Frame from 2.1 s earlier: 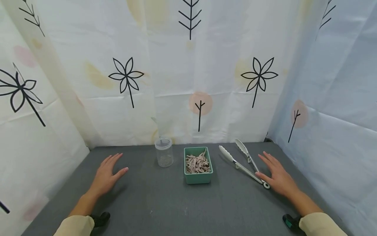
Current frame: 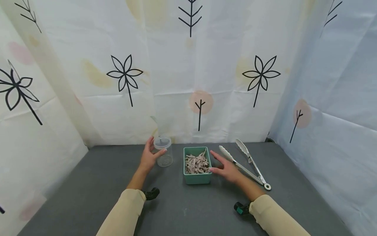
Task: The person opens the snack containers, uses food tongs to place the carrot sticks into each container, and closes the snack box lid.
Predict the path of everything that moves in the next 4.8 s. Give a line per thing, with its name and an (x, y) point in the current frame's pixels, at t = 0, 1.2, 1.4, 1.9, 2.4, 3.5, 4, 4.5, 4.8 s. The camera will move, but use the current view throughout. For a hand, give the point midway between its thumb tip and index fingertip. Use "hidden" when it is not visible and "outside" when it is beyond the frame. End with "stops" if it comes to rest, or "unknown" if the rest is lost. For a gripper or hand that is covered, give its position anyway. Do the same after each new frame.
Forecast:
clear plastic jar: (164, 155) (164, 157) (165, 157) (168, 160) (173, 163) stops
round translucent lid: (163, 142) (162, 143) (163, 143) (164, 146) (169, 150) (173, 151) stops
left hand: (158, 143) (162, 148) (163, 148) (165, 152) (170, 155) (174, 157) stops
right hand: (210, 161) (207, 165) (207, 165) (207, 165) (207, 165) (208, 165) (207, 164) (201, 155) (192, 151)

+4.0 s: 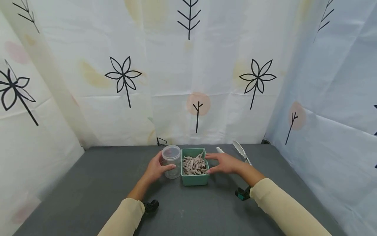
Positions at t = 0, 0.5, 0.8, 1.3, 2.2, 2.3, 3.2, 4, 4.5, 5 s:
right hand: (205, 165) (199, 156) (189, 153) (176, 153) (166, 157) (166, 157) (167, 154) (166, 152) (169, 150) (163, 151)

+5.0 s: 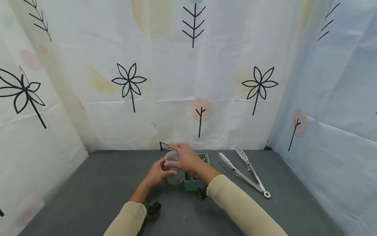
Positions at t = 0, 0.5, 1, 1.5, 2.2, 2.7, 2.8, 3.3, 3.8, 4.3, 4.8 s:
round translucent lid: (173, 157) (173, 157) (174, 157) (173, 157) (174, 157) (174, 157) (174, 157) (174, 157) (175, 153) (185, 152) (196, 153)
right hand: (166, 156) (167, 159) (169, 156) (168, 155) (169, 157) (169, 158) (169, 157) (169, 157) (171, 155) (181, 153) (193, 153)

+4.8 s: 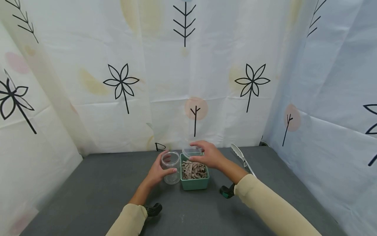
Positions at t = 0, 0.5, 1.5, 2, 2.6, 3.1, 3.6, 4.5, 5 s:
round translucent lid: (192, 152) (204, 153) (219, 166) (219, 176) stops
right hand: (189, 152) (201, 154) (216, 169) (217, 178) (217, 181) (226, 176) (238, 171) (248, 176) (250, 175)

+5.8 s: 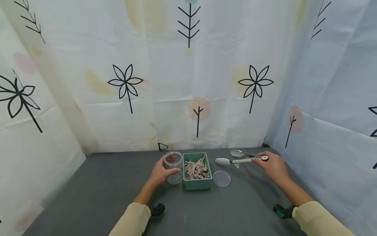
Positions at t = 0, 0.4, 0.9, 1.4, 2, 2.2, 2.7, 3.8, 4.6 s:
metal food tongs: (243, 158) (240, 149) (231, 139) (220, 141) (210, 152) (210, 152) (208, 153) (214, 152) (216, 151)
right hand: (255, 159) (253, 146) (245, 133) (234, 131) (217, 141) (213, 141) (205, 150) (210, 151) (214, 150)

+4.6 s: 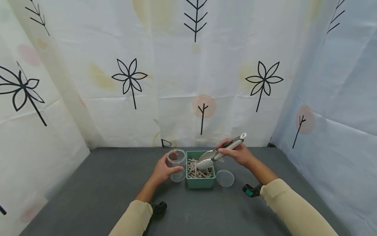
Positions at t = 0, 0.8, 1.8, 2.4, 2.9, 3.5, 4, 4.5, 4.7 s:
metal food tongs: (221, 151) (222, 147) (207, 134) (200, 142) (211, 137) (223, 146) (218, 157) (214, 157) (214, 157)
small bunch of pale sticks: (196, 164) (197, 158) (180, 145) (175, 159) (178, 177) stops
right hand: (218, 149) (220, 145) (205, 131) (198, 138) (208, 134) (220, 144) (214, 154) stops

